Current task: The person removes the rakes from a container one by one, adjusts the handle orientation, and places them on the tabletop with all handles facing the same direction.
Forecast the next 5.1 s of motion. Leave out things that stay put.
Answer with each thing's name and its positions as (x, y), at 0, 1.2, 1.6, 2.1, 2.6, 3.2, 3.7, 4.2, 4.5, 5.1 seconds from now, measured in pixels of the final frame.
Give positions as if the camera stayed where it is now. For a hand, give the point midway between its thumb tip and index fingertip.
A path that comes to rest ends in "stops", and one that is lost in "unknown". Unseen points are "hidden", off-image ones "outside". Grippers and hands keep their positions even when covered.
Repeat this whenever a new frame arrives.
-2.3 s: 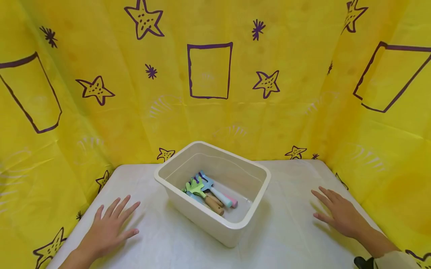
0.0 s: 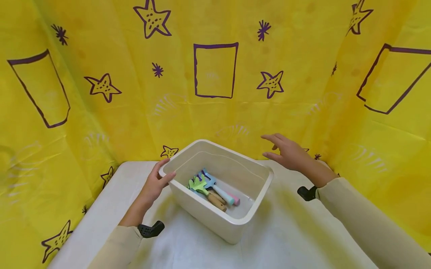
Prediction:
light blue toy rake: (216, 188) (216, 188) (216, 188) (216, 188) (216, 188) (215, 185) (215, 185) (218, 176) (218, 171) (226, 162)
right hand: (261, 148) (210, 156) (203, 166) (201, 177) (204, 191) (210, 186) (211, 188) (214, 182) (215, 176) (226, 166)

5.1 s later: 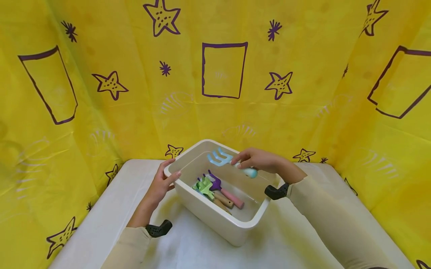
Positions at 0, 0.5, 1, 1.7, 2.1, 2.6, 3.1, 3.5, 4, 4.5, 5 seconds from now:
light blue toy rake: (233, 163) (249, 155) (269, 149) (285, 173) (287, 187) (287, 192) (289, 197) (289, 198) (288, 193) (284, 180) (285, 178)
right hand: (233, 168) (252, 160) (271, 156) (285, 175) (286, 190) (290, 199) (294, 208) (295, 215) (293, 207) (290, 195) (290, 194)

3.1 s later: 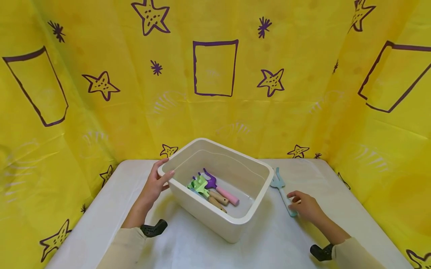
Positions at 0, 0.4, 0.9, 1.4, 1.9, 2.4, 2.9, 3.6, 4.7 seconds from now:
light blue toy rake: (282, 193) (283, 194) (281, 189) (278, 176) stops
right hand: (288, 204) (289, 211) (287, 203) (284, 191) (284, 190) (286, 190) (287, 190) (284, 172) (260, 140)

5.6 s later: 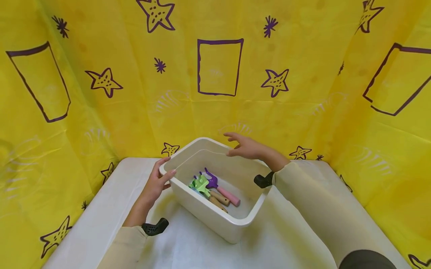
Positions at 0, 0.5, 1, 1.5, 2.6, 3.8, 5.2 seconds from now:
light green rake with wooden handle: (211, 194) (211, 194) (211, 194) (211, 194) (210, 192) (209, 189) (217, 154)
right hand: (223, 144) (208, 148) (196, 169) (197, 187) (198, 193) (206, 192) (220, 166)

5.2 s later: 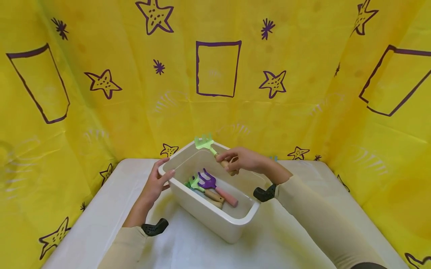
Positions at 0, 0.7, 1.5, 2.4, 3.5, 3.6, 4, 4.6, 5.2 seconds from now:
light green rake with wooden handle: (215, 154) (246, 143) (280, 154) (297, 181) (303, 182) (303, 181) (299, 178) (295, 174) (294, 173)
right hand: (219, 167) (246, 156) (279, 167) (294, 192) (310, 197) (310, 197) (306, 192) (304, 188) (302, 187)

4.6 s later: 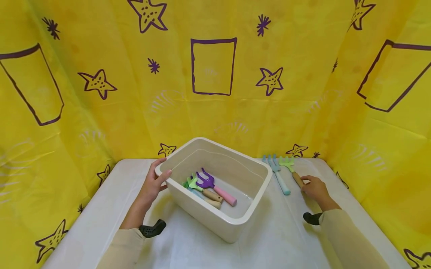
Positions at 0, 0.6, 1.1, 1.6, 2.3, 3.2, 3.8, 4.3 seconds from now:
right hand: (302, 185) (301, 185) (302, 180) (299, 167) (285, 149) (259, 135) (236, 131) (211, 146)

